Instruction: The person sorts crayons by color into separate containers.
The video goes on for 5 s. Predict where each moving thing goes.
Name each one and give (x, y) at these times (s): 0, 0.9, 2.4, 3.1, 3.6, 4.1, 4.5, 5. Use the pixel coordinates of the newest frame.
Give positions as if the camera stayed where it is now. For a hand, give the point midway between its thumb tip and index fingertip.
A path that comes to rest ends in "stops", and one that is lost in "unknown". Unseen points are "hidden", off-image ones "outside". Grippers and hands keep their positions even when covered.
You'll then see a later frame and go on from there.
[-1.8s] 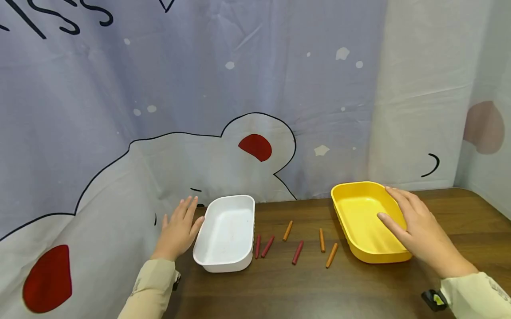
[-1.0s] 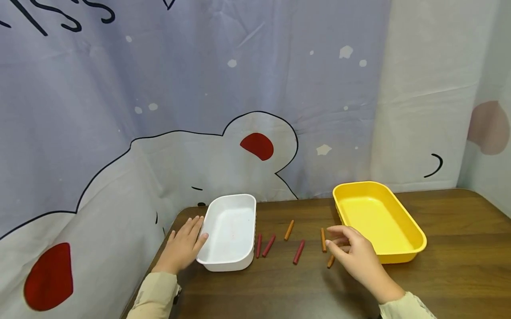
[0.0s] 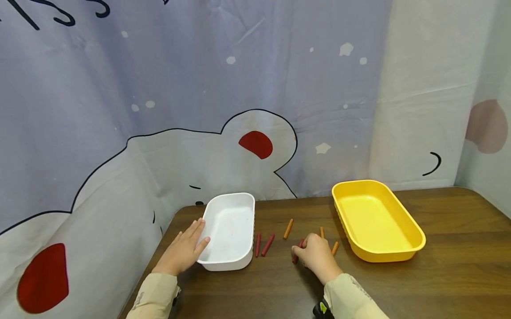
red crayon: (298, 251) (299, 243) (282, 233) (261, 224) (249, 222) (237, 238) stops
right hand: (295, 250) (297, 246) (279, 227) (256, 218) (244, 217) (241, 216) (250, 218) (261, 226)

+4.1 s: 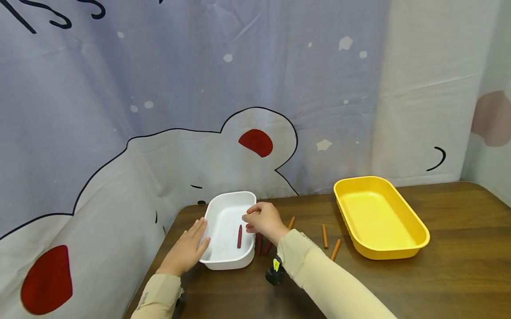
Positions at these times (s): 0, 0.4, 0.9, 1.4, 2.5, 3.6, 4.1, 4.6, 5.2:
red crayon: (268, 248) (268, 248) (268, 248) (269, 245) (267, 247) (271, 234) (274, 234) (269, 229) (259, 226)
right hand: (242, 215) (251, 217) (262, 225) (268, 234) (269, 239) (270, 235) (270, 229) (265, 223) (255, 220)

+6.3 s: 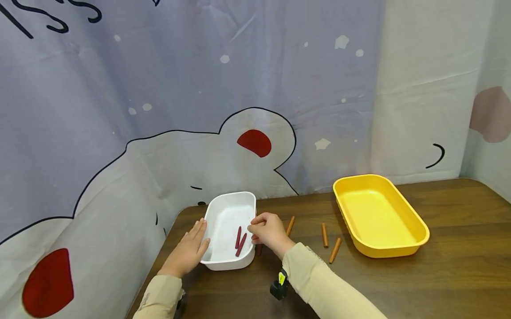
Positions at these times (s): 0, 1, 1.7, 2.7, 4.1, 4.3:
red crayon: (259, 249) (259, 247) (260, 247) hidden (269, 238) (267, 236)
right hand: (247, 226) (259, 235) (260, 238) (261, 244) (262, 232) (259, 228)

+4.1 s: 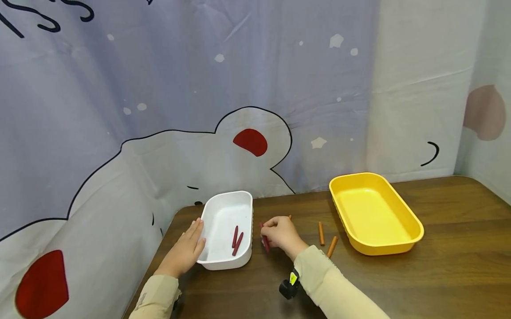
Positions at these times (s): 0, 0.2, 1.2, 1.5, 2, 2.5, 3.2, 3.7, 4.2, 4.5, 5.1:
red crayon: (265, 237) (263, 236) (236, 228) (232, 228) (214, 244) stops
left hand: (203, 228) (203, 228) (202, 229) (203, 228) (203, 229) (202, 229) (202, 229) (203, 229) (210, 224) (237, 216) (293, 209)
right hand: (259, 231) (256, 228) (231, 221) (227, 222) (227, 221) (230, 223) (253, 238) (301, 228) (351, 218) (374, 208) (387, 207)

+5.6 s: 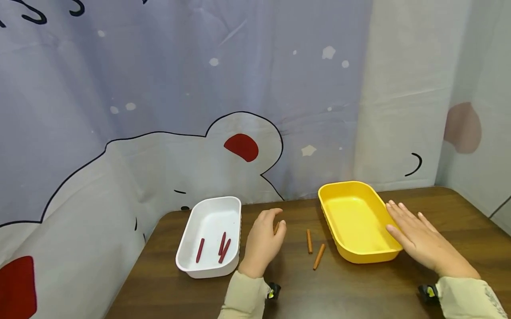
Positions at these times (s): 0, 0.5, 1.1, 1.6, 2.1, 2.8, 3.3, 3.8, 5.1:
orange crayon: (276, 228) (277, 227) (275, 231) (276, 231) (274, 232) (291, 225) (298, 225) (317, 221) (372, 227)
left hand: (279, 215) (273, 223) (272, 231) (271, 232) (268, 232) (283, 223) (294, 224) (314, 220) (346, 215)

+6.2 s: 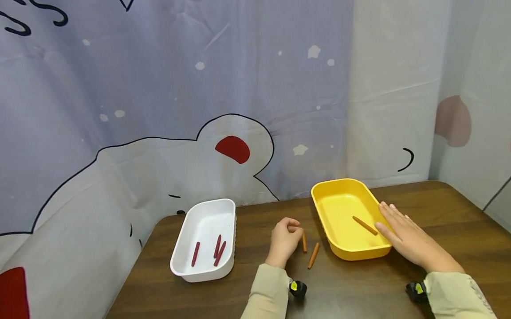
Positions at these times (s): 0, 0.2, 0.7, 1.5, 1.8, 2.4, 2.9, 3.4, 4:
orange crayon: (304, 241) (305, 241) (304, 238) (300, 235) (300, 232) (305, 231) (312, 224) (324, 222) (345, 217)
left hand: (297, 226) (299, 230) (301, 235) (298, 237) (299, 235) (305, 228) (312, 221) (324, 220) (344, 215)

